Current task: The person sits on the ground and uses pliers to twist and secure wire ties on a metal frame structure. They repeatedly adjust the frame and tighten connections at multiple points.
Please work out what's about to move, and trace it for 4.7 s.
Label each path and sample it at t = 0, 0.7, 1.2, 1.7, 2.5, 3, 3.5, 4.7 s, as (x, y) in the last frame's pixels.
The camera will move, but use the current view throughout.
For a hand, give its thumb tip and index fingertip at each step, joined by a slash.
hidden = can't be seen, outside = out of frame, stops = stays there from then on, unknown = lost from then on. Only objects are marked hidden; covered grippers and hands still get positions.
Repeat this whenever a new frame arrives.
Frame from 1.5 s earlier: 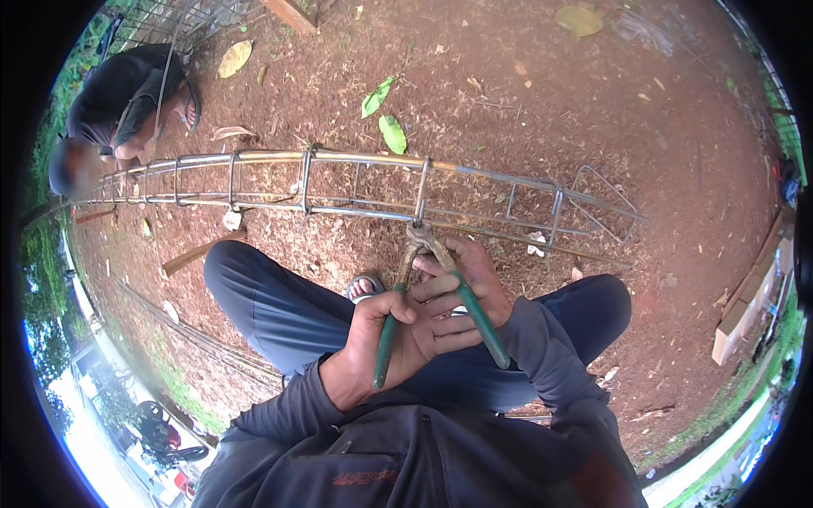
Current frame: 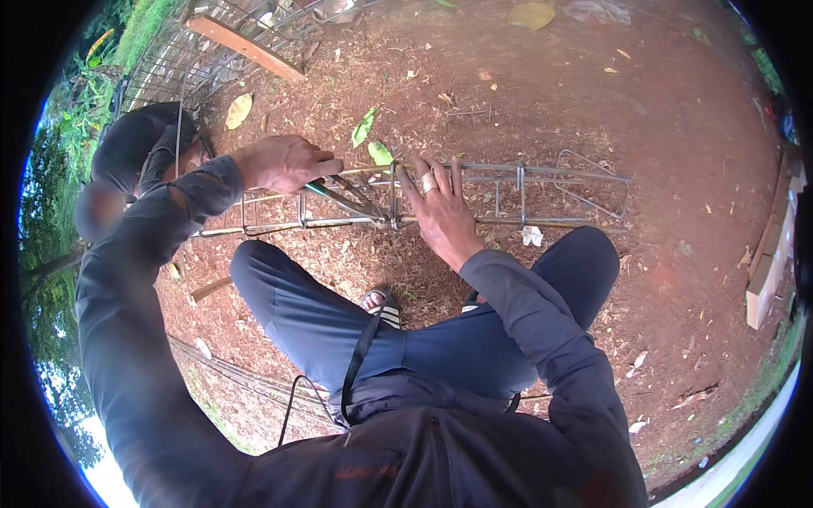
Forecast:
green-handled pliers: (343, 198) (335, 229) (384, 180) (403, 146) (352, 176) (411, 146) (352, 187) (363, 202)
left hand: (311, 189)/(328, 170) (303, 259)/(309, 242) (375, 138)/(397, 136) (405, 113)/(426, 108) (362, 105)/(372, 124) (448, 83)/(440, 94) (373, 236)/(395, 182) (309, 178)/(308, 166)
right hand: (432, 199)/(402, 164) (432, 200)/(405, 164) (425, 202)/(403, 165) (402, 200)/(410, 152) (362, 204)/(388, 137) (458, 226)/(463, 160) (342, 222)/(334, 167) (388, 186)/(367, 149)

